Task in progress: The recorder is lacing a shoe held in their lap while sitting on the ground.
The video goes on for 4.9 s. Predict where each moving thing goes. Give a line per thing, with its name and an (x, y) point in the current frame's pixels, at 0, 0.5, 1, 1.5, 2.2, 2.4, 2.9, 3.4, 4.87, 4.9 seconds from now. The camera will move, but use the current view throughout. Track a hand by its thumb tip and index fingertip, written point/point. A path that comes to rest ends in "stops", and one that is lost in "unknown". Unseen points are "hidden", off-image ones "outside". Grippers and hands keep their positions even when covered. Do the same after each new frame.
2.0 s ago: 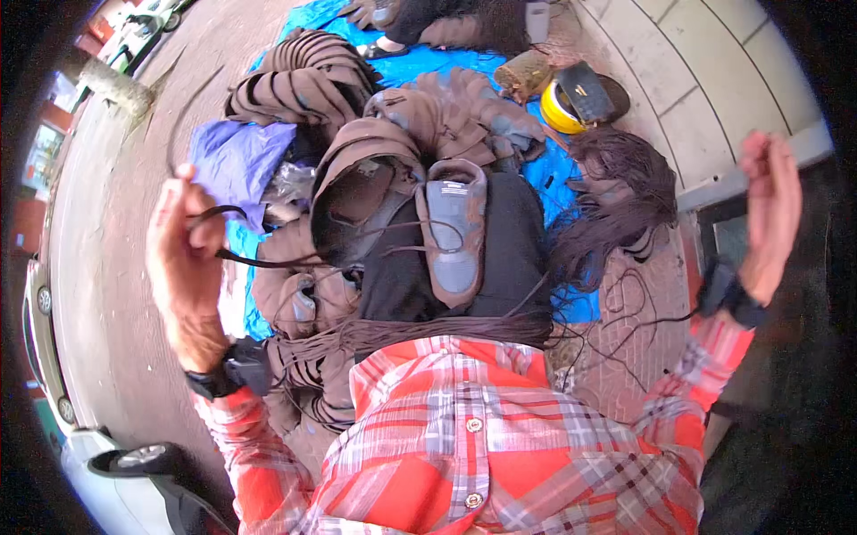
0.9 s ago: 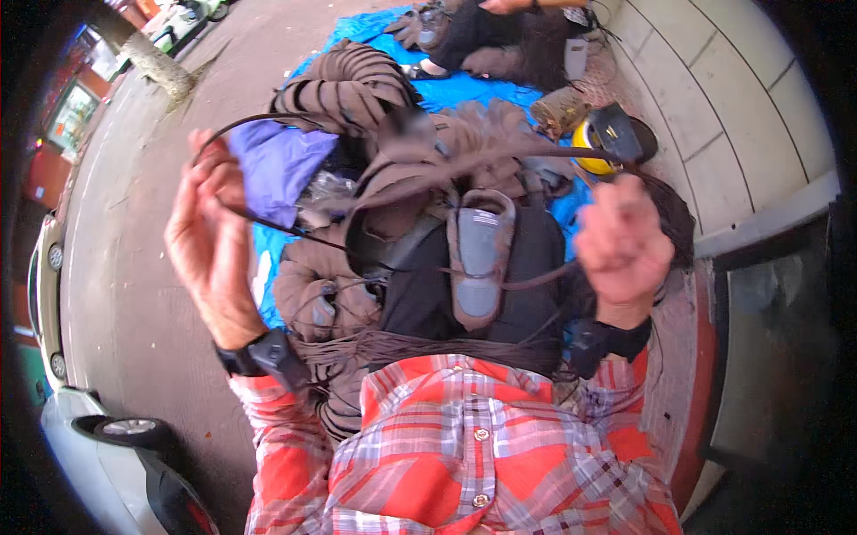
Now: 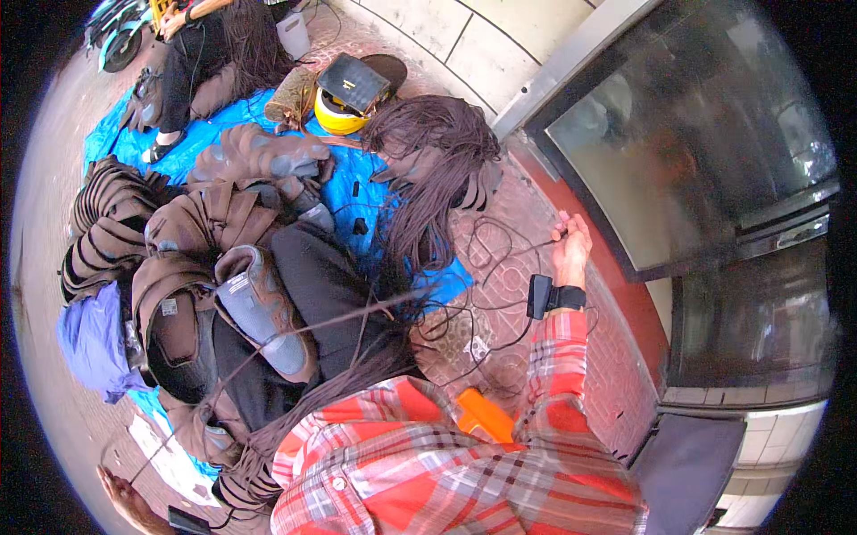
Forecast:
dark brown shoelace: (328, 322) (284, 334) (286, 330) (291, 329) (250, 348) (251, 357) (252, 367) (270, 347) (247, 298) (252, 302)
left hand: (120, 466)/(113, 454) (143, 461)/(137, 448) (273, 331)/(270, 325) (279, 327)/(286, 326) (222, 323)/(220, 320) (214, 337)/(229, 339) (248, 375)/(247, 362) (262, 356)/(261, 350) (253, 338)/(241, 309) (252, 333)/(239, 305)
right hand: (580, 215)/(582, 208) (486, 204)/(477, 199) (298, 325)/(297, 322) (299, 325)/(303, 325) (261, 322)/(243, 306) (241, 309)/(240, 311) (255, 345)/(251, 350) (260, 326)/(262, 327) (236, 269)/(243, 268) (233, 275)/(242, 277)

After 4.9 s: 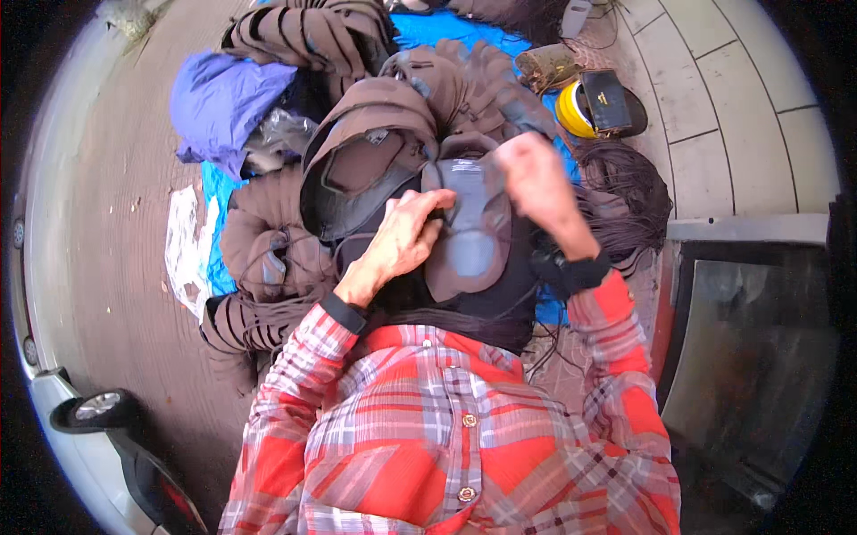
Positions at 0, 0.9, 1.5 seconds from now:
dark brown shoelace: (477, 201) (461, 197) (458, 213)
left hand: (436, 220)/(453, 189) (469, 213)/(476, 219) (469, 297)/(492, 264)
right hand: (486, 165)/(487, 173) (461, 206)/(456, 199) (469, 167)/(468, 174)

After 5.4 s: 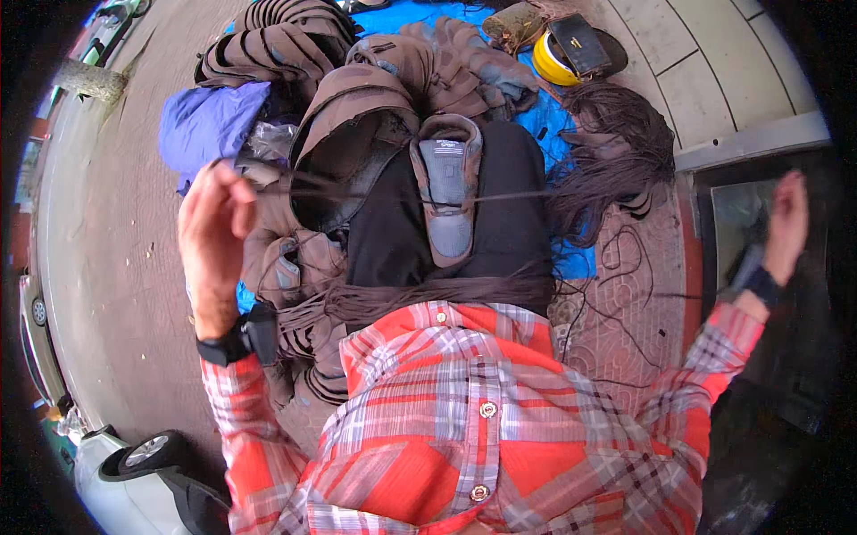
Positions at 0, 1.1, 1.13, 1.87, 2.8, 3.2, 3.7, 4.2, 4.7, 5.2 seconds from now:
dark brown shoelace: (449, 202) (456, 205) (457, 205) (434, 208) (381, 198) (392, 214) (425, 220) (429, 220) (424, 210) (424, 210)
left hand: (217, 180)/(237, 182) (451, 200)/(455, 192) (451, 199)/(455, 191) (402, 187)/(401, 191) (93, 210)/(92, 193) (196, 152)/(214, 132) (410, 192)/(410, 191) (415, 193)/(411, 192) (411, 191)/(406, 192) (410, 194)/(405, 197)
right hand: (770, 193)/(764, 196) (474, 214)/(475, 207) (475, 215)/(476, 208) (479, 197)/(485, 199) (464, 199)/(461, 187) (417, 262)/(414, 252) (474, 195)/(465, 186) (447, 178)/(441, 171) (434, 190)/(422, 182) (428, 190)/(421, 188)

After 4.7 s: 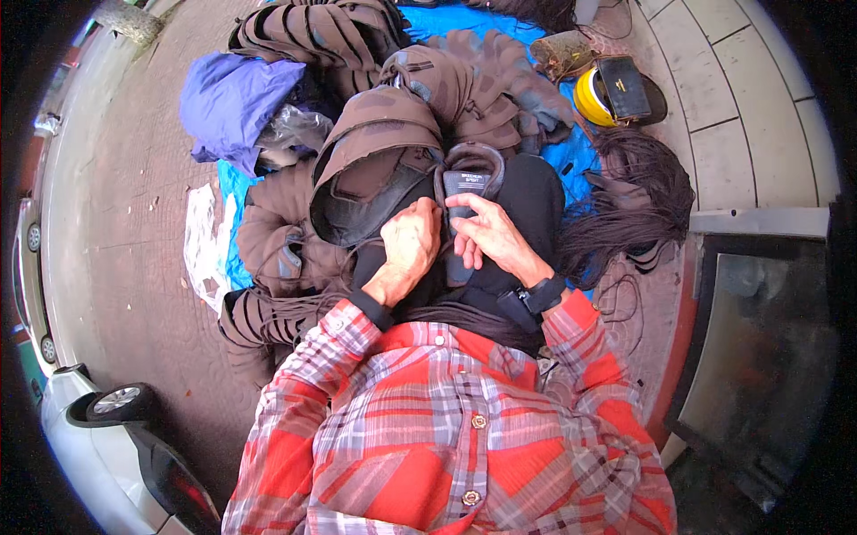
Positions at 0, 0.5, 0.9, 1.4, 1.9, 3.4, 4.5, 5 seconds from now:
dark brown shoelace: (443, 234) (443, 234) (435, 255) (441, 251) (446, 236) (463, 211) (463, 211) (464, 219)
nested stack of brown shoe uppers: (376, 163) (376, 163) (376, 163) (376, 163) (376, 163) (376, 163) (393, 125) (380, 129)
left hand: (435, 212)/(430, 211) (433, 214)/(427, 216) (432, 225)/(430, 221) (437, 226)/(434, 223) (436, 230)/(429, 230) (438, 164)/(448, 143) (442, 174)/(455, 159) (385, 141)/(394, 141)
right hand: (459, 218)/(448, 206) (452, 216)/(445, 211) (459, 223)/(450, 213) (462, 234)/(453, 213) (461, 231)/(449, 222) (524, 165)/(521, 155) (497, 164)/(496, 162) (507, 201)/(502, 198)

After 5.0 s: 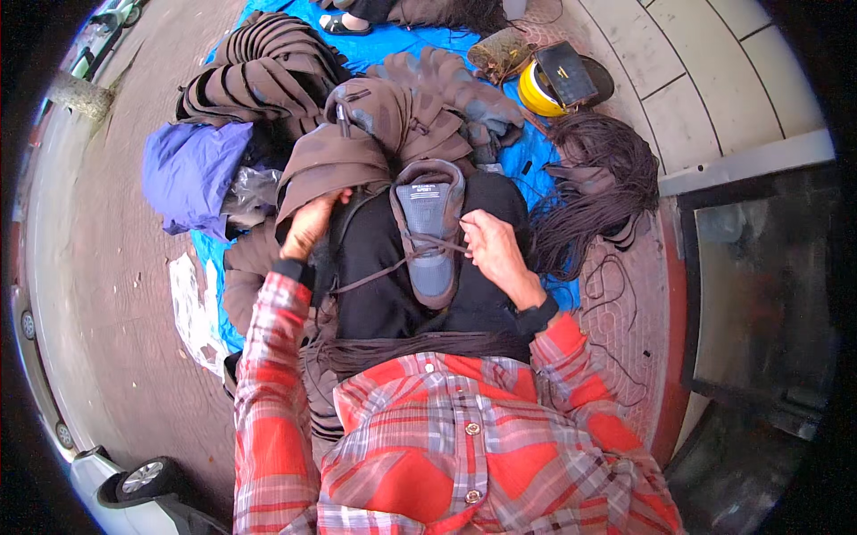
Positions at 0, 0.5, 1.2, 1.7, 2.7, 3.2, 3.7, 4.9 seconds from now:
dark brown shoelace: (431, 247) (444, 242) (424, 245) (388, 210) (449, 246) (424, 247) (432, 245) (414, 261)
left hand: (340, 188)/(349, 186) (432, 219)/(434, 208) (414, 203)/(419, 195) (274, 197)/(281, 201) (440, 221)/(438, 213) (414, 203)/(422, 178) (428, 197)/(428, 190) (415, 210)/(430, 194)
right hand: (468, 220)/(464, 218) (460, 233)/(460, 225) (447, 249)/(458, 246) (468, 252)/(470, 238) (371, 62)/(361, 73) (567, 37)/(546, 32) (451, 216)/(451, 212) (424, 225)/(425, 216)

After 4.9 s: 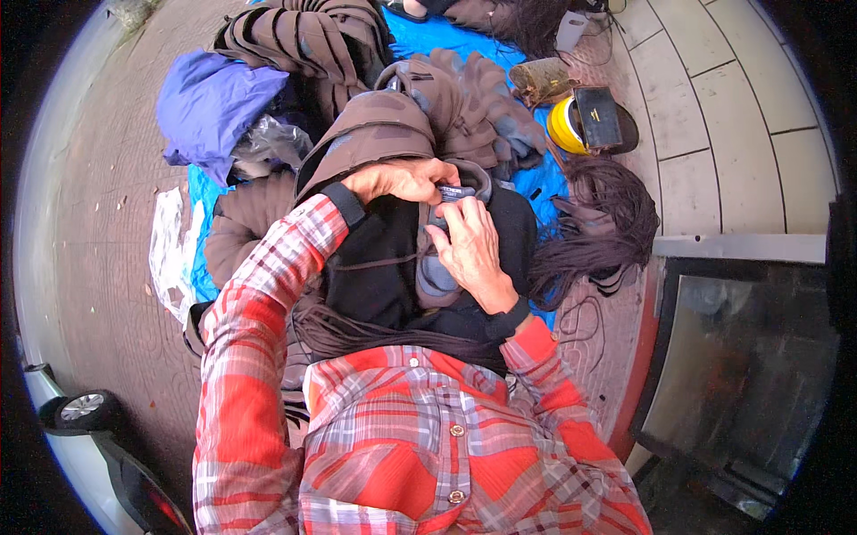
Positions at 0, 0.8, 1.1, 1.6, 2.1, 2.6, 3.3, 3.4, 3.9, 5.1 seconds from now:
dark brown shoelace: (423, 254) (437, 220) (432, 220) (427, 219) (339, 236) (389, 246) (427, 236) (427, 235) (434, 233) (448, 228)
left hand: (437, 206)/(454, 194) (400, 200)/(399, 198) (397, 213)/(393, 208) (377, 213)/(378, 207) (259, 224)/(261, 214) (393, 213)/(382, 181) (413, 207)/(410, 207) (414, 208)/(411, 207) (417, 207)/(413, 190) (416, 252)/(416, 244)
right hand: (444, 222)/(448, 214) (487, 219)/(478, 203) (475, 225)/(473, 215) (468, 222)/(470, 217) (380, 254)/(388, 249) (388, 320)/(384, 306) (448, 202)/(442, 194) (446, 204)/(437, 197) (439, 202)/(429, 196) (573, 198)/(585, 179)

